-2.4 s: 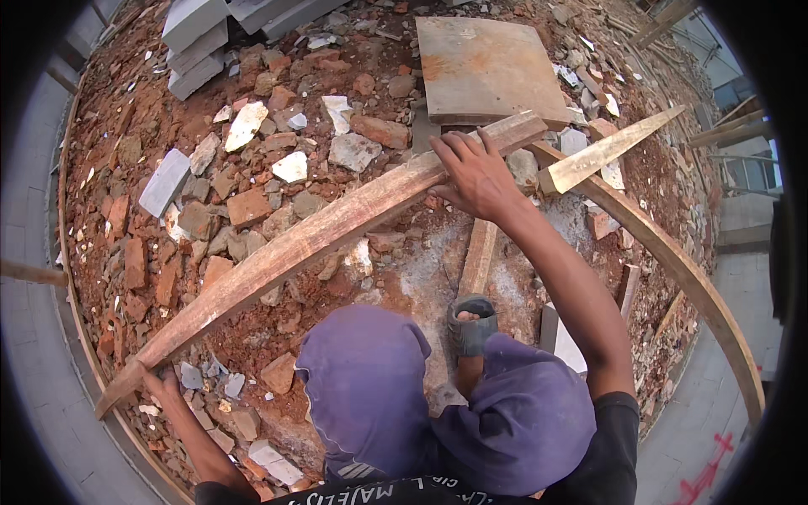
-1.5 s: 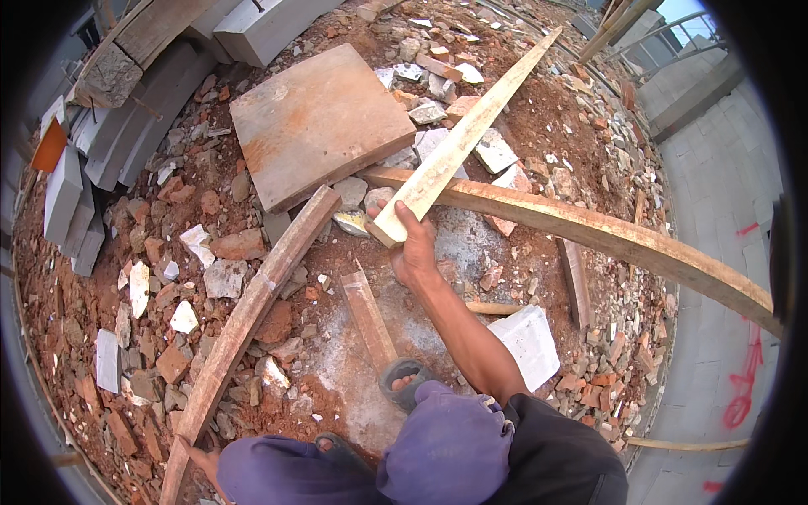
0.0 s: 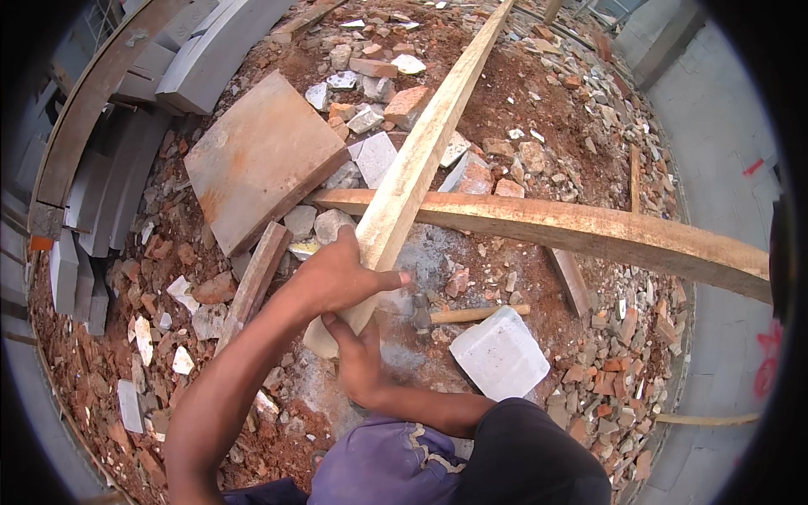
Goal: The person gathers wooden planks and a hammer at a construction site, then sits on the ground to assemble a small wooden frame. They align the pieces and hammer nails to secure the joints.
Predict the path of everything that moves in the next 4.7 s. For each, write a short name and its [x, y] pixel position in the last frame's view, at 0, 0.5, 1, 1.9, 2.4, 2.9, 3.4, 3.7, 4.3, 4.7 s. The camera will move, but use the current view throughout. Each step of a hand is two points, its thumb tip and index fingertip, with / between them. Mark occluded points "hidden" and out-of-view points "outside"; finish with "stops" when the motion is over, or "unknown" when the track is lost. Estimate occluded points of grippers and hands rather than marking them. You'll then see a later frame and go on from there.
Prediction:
long reddish-brown wooden beam: [250, 290] [250, 290] [250, 290] [250, 290] [250, 290] [250, 290] [250, 290] [250, 290] [250, 290] [214, 367]
long pale yellow wooden beam: [427, 145] [460, 132] [374, 213] [316, 262] [339, 251] [311, 252] [307, 202] [326, 154] [353, 143] [343, 159]
left hand: [404, 270]/[356, 251] [399, 284]/[380, 257] [286, 448]/[255, 393] [218, 476]/[218, 482] [250, 489]/[235, 479] [251, 495]/[235, 485] [232, 431]/[217, 444] [263, 298]/[246, 331] [312, 277]/[276, 265] [256, 325]/[222, 314]
right hand: [329, 312]/[333, 289] [434, 201]/[387, 203] [439, 230]/[377, 227] [352, 249]/[307, 257] [364, 263]/[319, 278] [350, 261]/[300, 282] [353, 231]/[313, 240] [355, 304]/[336, 321] [339, 256]/[327, 258] [299, 211]/[307, 204]

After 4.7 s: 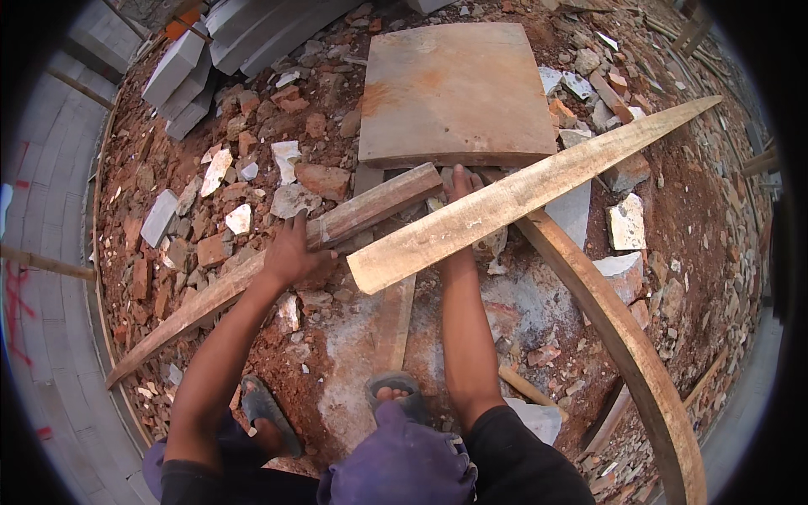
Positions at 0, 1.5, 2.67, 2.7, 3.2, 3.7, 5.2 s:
long reddish-brown wooden beam: [252, 271] [235, 200] [292, 198] [296, 197] [291, 208] [254, 233] [237, 252]
thick square wooden slab: [454, 95] [348, 261] [356, 278] [356, 278] [356, 278] [363, 280] [365, 257]
short wooden plank: [395, 324] [395, 324] [413, 409] [418, 424] [408, 452] stops
left hand: [322, 255]/[295, 220] [247, 229]/[226, 191] [301, 222]/[295, 181] [303, 222]/[296, 179] [298, 228]/[291, 186] [269, 255]/[253, 228] [327, 355]/[343, 351]
right hand: [443, 179]/[452, 175] [419, 289]/[428, 282] [429, 464]/[454, 443] [431, 475]/[458, 456] [406, 414]/[449, 403] [380, 333]/[400, 325] [415, 390]/[414, 381]

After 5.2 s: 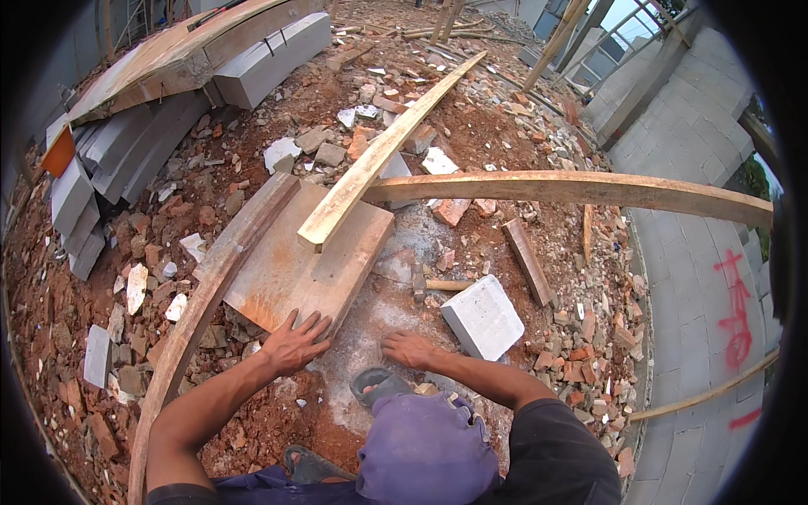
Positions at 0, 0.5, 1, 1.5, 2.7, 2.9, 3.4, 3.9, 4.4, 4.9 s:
thick square wooden slab: [300, 259] [306, 270] [311, 273] [313, 271] [314, 272] [311, 271] [313, 267] [309, 269] stops
white concrete block: [482, 318] [482, 318] [480, 323] [477, 316] [420, 327] [392, 328] [362, 312] stops
left hand: [313, 354]/[322, 342] [304, 375]/[278, 366] [294, 334]/[302, 352] [299, 334]/[307, 352] [303, 333]/[309, 349] [302, 334]/[310, 346] [298, 331]/[303, 339] [307, 337]/[307, 342] [311, 341]/[309, 341] [296, 337]/[297, 348]
right hand: [392, 356]/[386, 352] [495, 353]/[519, 349] [509, 331]/[504, 330] [505, 327]/[509, 323] [453, 334]/[451, 333] [422, 332]/[429, 333] [375, 316]/[386, 311] [362, 337]/[381, 283] stops

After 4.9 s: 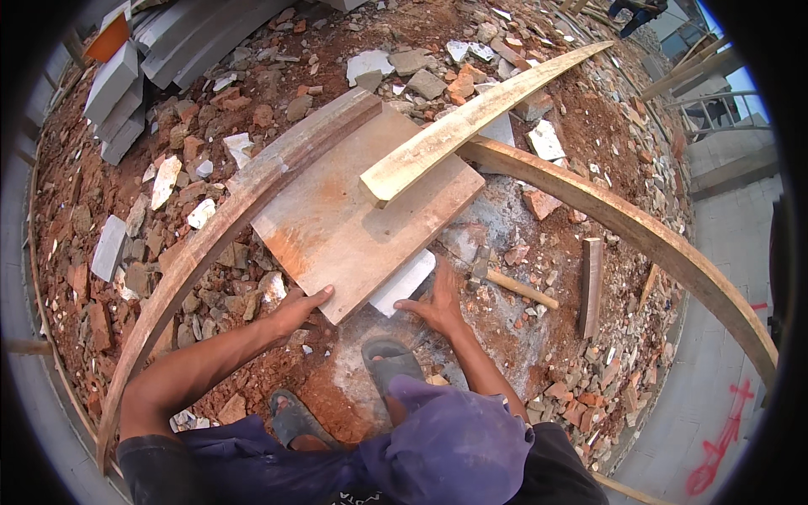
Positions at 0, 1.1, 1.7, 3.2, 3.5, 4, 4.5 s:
long reddish-brown wooden beam: [215, 231] [234, 216] [234, 211] [161, 400] [249, 269] [245, 249] [281, 263]
long pale yellow wooden beam: [480, 110] [478, 99] [508, 102] [481, 119] [481, 119] [485, 113] [523, 92]
left hand: [323, 285]/[321, 293] [240, 240]/[211, 217] [237, 240]/[211, 219] [288, 344]/[255, 308] [247, 319]/[208, 288] [220, 312]/[180, 286] [249, 326]/[211, 301]
right hand: [395, 306]/[437, 255] [366, 148]/[381, 149] [367, 187]/[382, 185] [535, 138]/[512, 132] [457, 161]/[442, 174] [421, 143]/[418, 150] [474, 105]/[469, 112]

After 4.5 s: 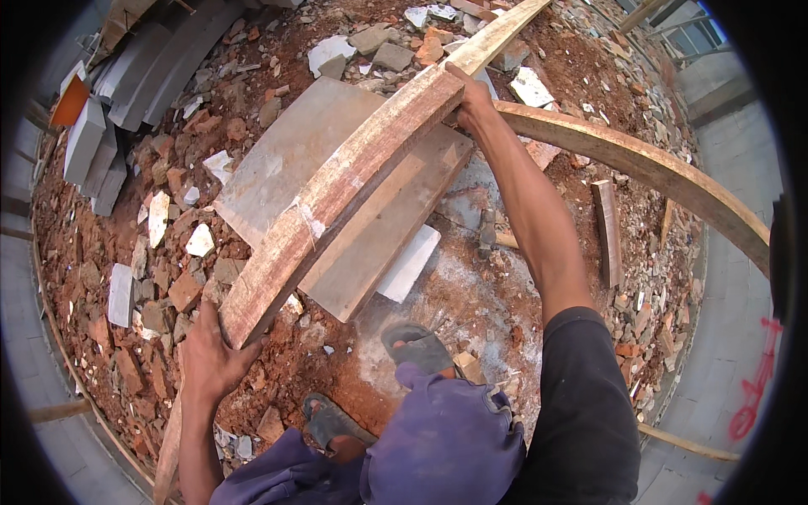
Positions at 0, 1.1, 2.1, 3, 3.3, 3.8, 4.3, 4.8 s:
long reddish-brown wooden beam: [268, 275] [261, 279] [280, 282] [280, 279] [280, 279] [284, 273] [286, 264] [215, 373]
long pale yellow wooden beam: [492, 40] [485, 43] [493, 36] [493, 34] [476, 48] [476, 46] [492, 28] [475, 47]
left hand: [258, 341]/[216, 325] [258, 330]/[224, 315] [267, 336]/[233, 319] [278, 320]/[242, 304] [275, 320]/[242, 292] [301, 293]/[268, 257] [304, 279]/[267, 251] [238, 365]/[196, 354]
right hand: [444, 65]/[442, 74] [451, 57]/[452, 69] [426, 64]/[429, 66] [415, 83]/[423, 89] [410, 87]/[415, 92] [410, 83]/[414, 86] [416, 65]/[420, 57] [364, 210]/[343, 165]

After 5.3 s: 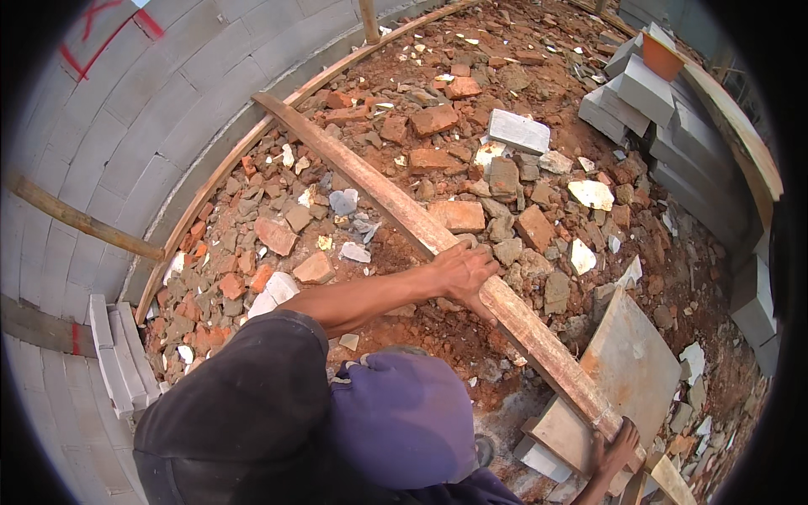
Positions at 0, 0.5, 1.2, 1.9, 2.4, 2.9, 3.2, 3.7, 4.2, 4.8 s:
long reddish-brown wooden beam: [465, 268] [540, 385] [533, 334] [552, 327] [563, 331] [563, 330] [558, 335] [548, 327] [547, 322] [557, 315]
thick square wooden slab: [612, 385] [612, 385] [612, 385] [607, 401] [610, 407] [615, 407] [615, 407] [617, 405] [620, 409] [610, 418]
left hand: [487, 323]/[487, 264] [448, 318]/[458, 274] [451, 284]/[468, 248] [485, 290]/[486, 252] [492, 284]/[502, 245] [493, 286]/[501, 245] [494, 297]/[495, 256] [502, 312]/[503, 264] [507, 308]/[510, 261] [498, 284]/[505, 242]
right hand: [595, 430]/[628, 418] [575, 452]/[612, 441] [573, 449]/[600, 452] [599, 473]/[611, 488] [599, 465]/[608, 476] outside outside [584, 472]/[580, 471] [597, 472]/[592, 464] [599, 472]/[592, 462]

